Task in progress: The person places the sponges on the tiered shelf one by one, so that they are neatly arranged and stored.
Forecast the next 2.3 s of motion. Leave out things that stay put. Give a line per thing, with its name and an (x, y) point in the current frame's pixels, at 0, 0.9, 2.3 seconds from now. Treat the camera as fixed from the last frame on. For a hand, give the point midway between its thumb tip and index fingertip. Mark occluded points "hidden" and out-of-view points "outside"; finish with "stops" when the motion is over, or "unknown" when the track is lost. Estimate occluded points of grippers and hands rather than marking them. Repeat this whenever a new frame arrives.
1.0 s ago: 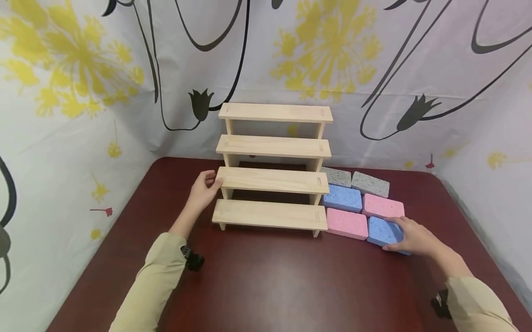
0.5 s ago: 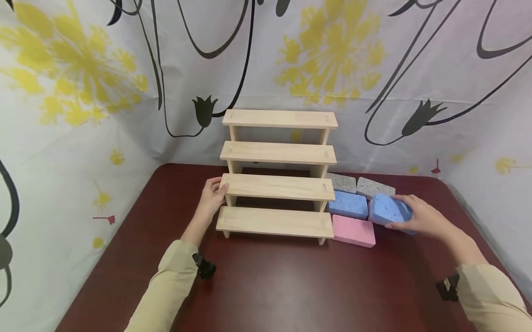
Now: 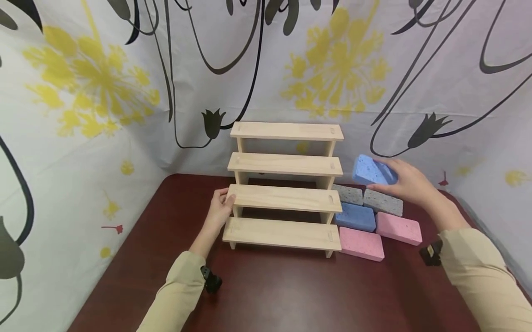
blue sponge: (375, 172) (327, 128) (265, 126)
right hand: (377, 174) (330, 130) (267, 127)

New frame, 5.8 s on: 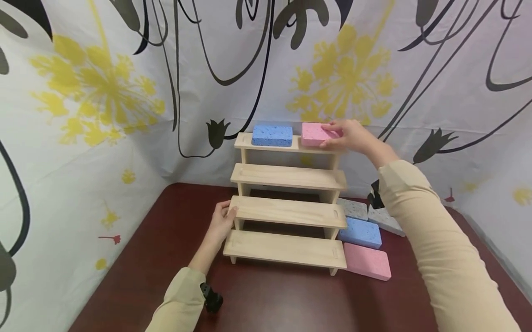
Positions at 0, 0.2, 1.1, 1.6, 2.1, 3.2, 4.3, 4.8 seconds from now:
pink sponge: (367, 261) (367, 261) (367, 261) (367, 261) (367, 260) (377, 208) (292, 169) (266, 170)
right hand: (327, 136) (322, 138) (360, 152) (378, 210) (363, 256) (379, 207) (295, 169) (266, 169)

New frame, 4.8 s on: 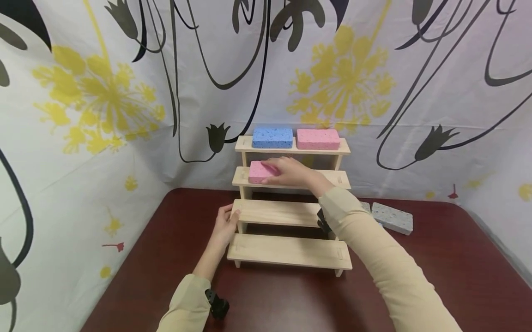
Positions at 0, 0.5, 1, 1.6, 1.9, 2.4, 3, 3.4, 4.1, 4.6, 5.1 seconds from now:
blue sponge: (363, 231) (363, 231) (363, 231) (363, 231) (364, 230) (368, 233) (378, 213) (373, 176) (324, 167) (314, 171) (317, 171)
right hand: (267, 172) (277, 173) (324, 179) (366, 206) (365, 228) (370, 230) (382, 210) (381, 177) (328, 170) (315, 172) (345, 166)

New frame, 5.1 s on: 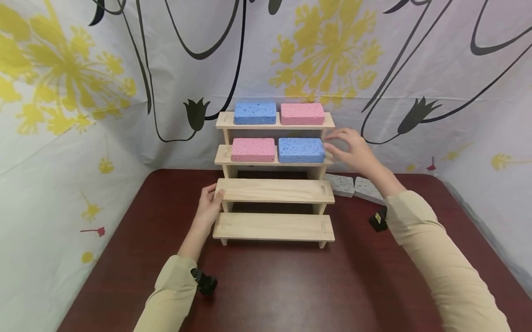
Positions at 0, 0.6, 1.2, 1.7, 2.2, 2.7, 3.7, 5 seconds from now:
gray sponge: (371, 191) (369, 188) (372, 200) (378, 210) (366, 201) (329, 194) (249, 184) (249, 186)
right hand: (330, 144) (367, 182) (377, 197) (380, 207) (365, 197) (328, 191) (252, 188) (347, 172)

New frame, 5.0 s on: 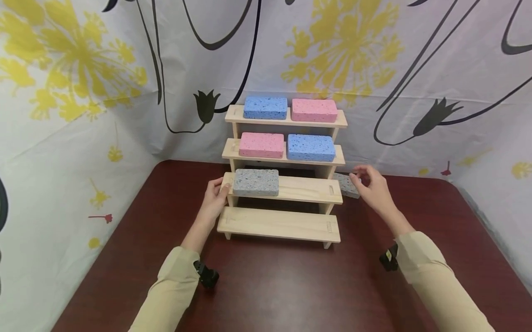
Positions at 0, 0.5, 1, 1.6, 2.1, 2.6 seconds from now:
gray sponge: (347, 185) (342, 183) (343, 188) (366, 187) (372, 164) (322, 181)
right hand: (357, 173) (346, 180) (349, 186) (375, 183) (378, 165) (331, 184)

